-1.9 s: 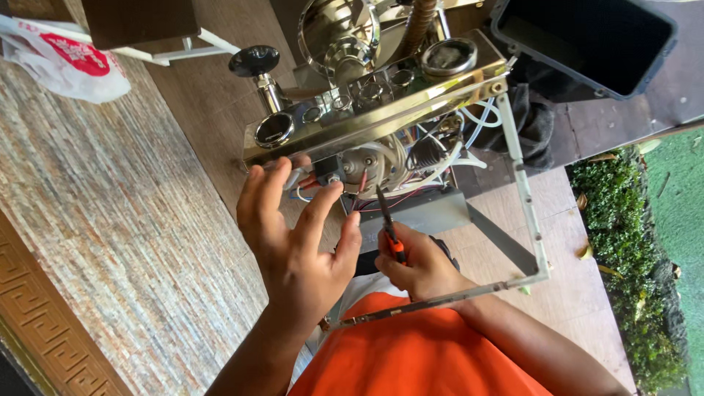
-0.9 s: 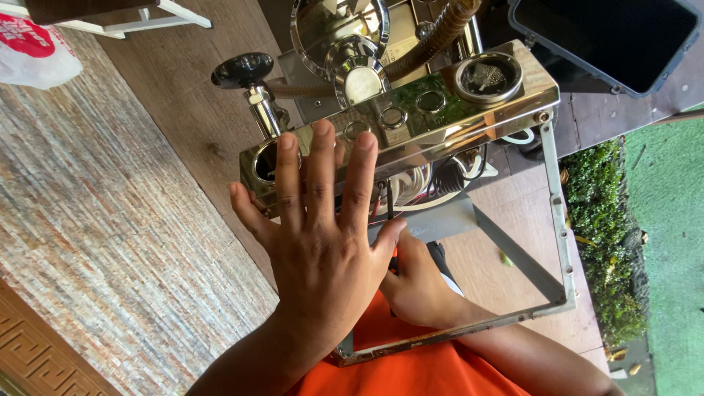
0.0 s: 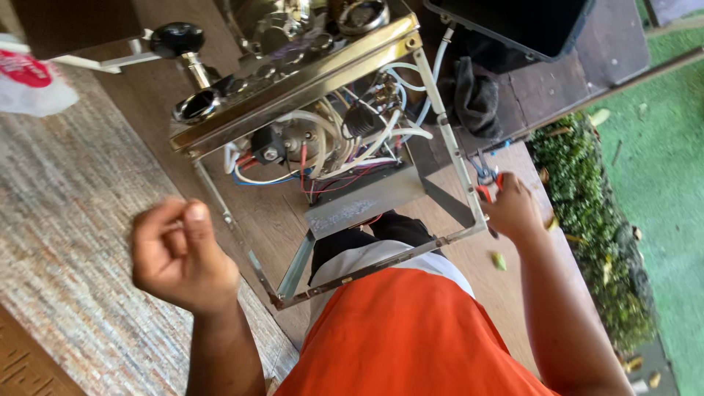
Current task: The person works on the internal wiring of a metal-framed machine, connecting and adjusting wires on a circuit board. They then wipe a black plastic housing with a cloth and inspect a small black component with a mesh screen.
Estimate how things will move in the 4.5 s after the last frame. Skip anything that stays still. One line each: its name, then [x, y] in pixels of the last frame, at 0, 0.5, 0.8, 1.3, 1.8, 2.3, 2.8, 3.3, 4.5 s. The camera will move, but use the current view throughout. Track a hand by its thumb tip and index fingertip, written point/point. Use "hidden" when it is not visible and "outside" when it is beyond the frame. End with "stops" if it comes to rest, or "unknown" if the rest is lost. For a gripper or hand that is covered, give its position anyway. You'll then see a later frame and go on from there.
orange-handled wire stripper: [488, 185] [439, 136] [445, 131] stops
thin red wire: hidden hidden hidden hidden hidden hidden [400, 172] [401, 189] [406, 177]
left hand: [191, 204]/[180, 200] [312, 174]/[297, 156] [280, 224]/[259, 200] [356, 349]/[350, 344] [407, 269]/[406, 258] [404, 211]/[406, 209] [402, 207]/[403, 208] [400, 204]/[399, 204] [402, 188]/[399, 187]
right hand: [477, 196]/[499, 176] [431, 160]/[458, 122] [447, 206]/[448, 202] [411, 240]/[415, 237] [436, 241]/[441, 233] [415, 188]/[426, 174] [413, 187]/[428, 172] [409, 187]/[410, 185] [411, 176]/[413, 182]

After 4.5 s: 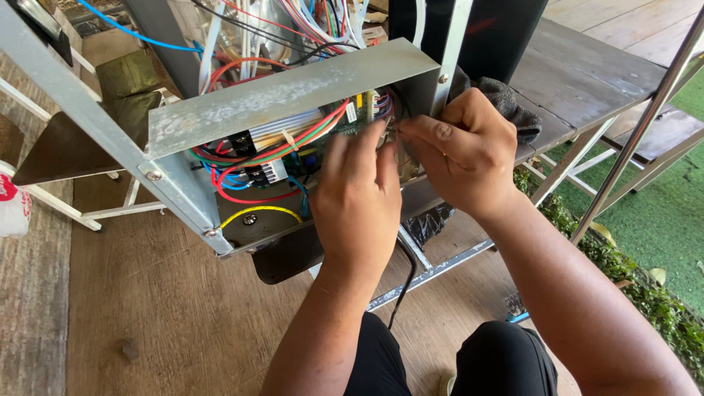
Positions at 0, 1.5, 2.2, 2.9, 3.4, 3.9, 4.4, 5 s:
thin red wire: [396, 130] [408, 126] [405, 129] [406, 133] [405, 135] [407, 134] [404, 134] [409, 147]
left hand: [390, 146]/[380, 124] [384, 145]/[383, 153] [361, 219]/[358, 224] [367, 224]/[353, 232] stops
right hand: [406, 132]/[409, 118] [392, 135]/[385, 138] [392, 135]/[386, 143] [391, 140]/[386, 144] [387, 144]/[383, 145] [382, 144]/[385, 137] [379, 146]/[385, 139] [428, 192]/[435, 173]

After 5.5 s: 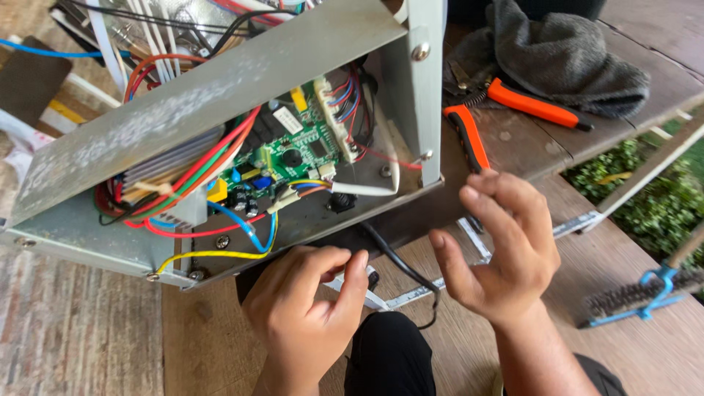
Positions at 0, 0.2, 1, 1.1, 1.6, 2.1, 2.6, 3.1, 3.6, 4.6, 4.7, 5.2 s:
thin red wire: [388, 158] [388, 158] [388, 158] [388, 158] [388, 158] [388, 158] [388, 158] [388, 158] [388, 158] [363, 139] [364, 140] [357, 137]
left hand: [360, 251]/[342, 257] [361, 247]/[346, 252] [359, 238]/[348, 244] [359, 236]/[349, 242] [361, 234]/[350, 243] [361, 237]/[349, 243] [360, 236]/[348, 243] [362, 233]/[348, 241] [379, 242]/[365, 247] [368, 258]/[350, 261] stops
right hand: [434, 223]/[467, 188] [446, 212]/[467, 193] [495, 191]/[502, 196] [495, 192]/[502, 196] [496, 185]/[503, 190] [494, 185]/[503, 187] [497, 186]/[503, 190] [501, 193]/[502, 190] [502, 203]/[509, 191] [396, 169]/[372, 150] [393, 162]/[371, 150] [382, 162]/[360, 149]

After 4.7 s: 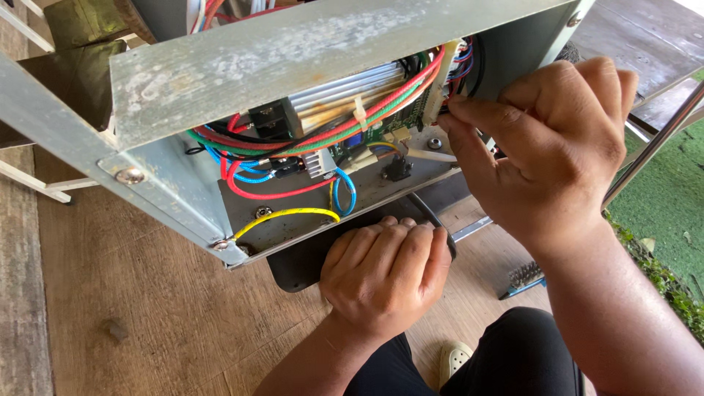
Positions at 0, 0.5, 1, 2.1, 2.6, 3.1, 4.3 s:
thin red wire: [449, 107] [447, 102] [451, 101] [448, 103] [454, 109] [448, 103] [464, 163]
right hand: [463, 132]/[463, 115] [457, 131]/[459, 113] [480, 133]/[468, 110] [484, 129]/[484, 107] [483, 126]/[488, 100] [474, 121]/[483, 95] [461, 194]/[476, 183]

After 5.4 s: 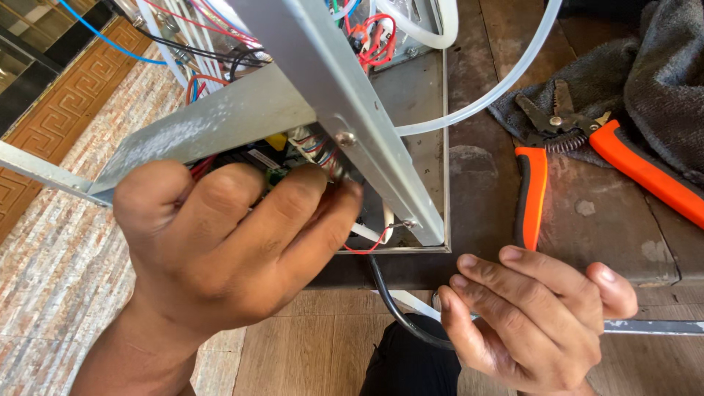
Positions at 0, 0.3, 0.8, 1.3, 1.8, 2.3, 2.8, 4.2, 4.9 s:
left hand: [331, 202]/[348, 186] [320, 205]/[329, 190] [317, 208]/[324, 197] [321, 199]/[337, 183] [328, 207]/[322, 193] [338, 203]/[254, 113] [343, 190]/[273, 102] [267, 158]/[243, 94] [253, 168]/[246, 100]
right hand: [450, 279]/[461, 290] [449, 275]/[460, 294] [451, 276]/[460, 289] [450, 280]/[458, 287] [448, 282]/[460, 290] [447, 281]/[461, 287] [452, 279]/[469, 288] [359, 193]/[391, 155] [349, 188]/[378, 150]

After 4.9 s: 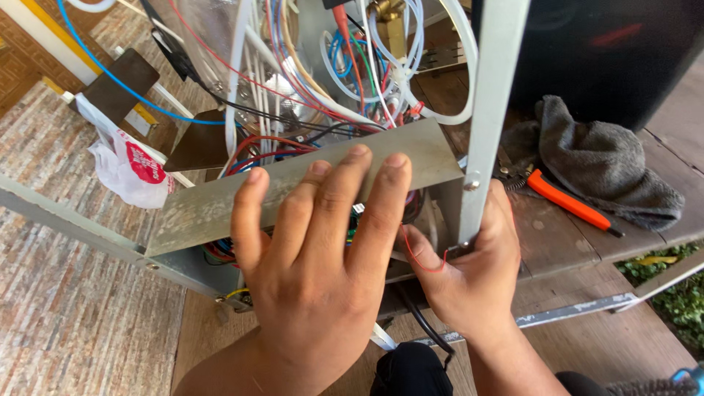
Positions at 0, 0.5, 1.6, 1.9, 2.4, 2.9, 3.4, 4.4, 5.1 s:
left hand: [377, 211]/[387, 161] [397, 206]/[392, 161] [402, 353]/[400, 341] [390, 320]/[392, 311] [393, 316]/[393, 310] [400, 310]/[401, 303] [396, 308]/[398, 294] [373, 329]/[383, 298] [426, 290]/[437, 299]
right hand: [403, 225]/[432, 194] [407, 220]/[433, 195] [403, 213]/[439, 183] [408, 212]/[440, 195] [401, 248]/[446, 202] [457, 290]/[485, 264] [467, 261]/[481, 261] [498, 280]/[474, 228] [476, 212]/[461, 219]

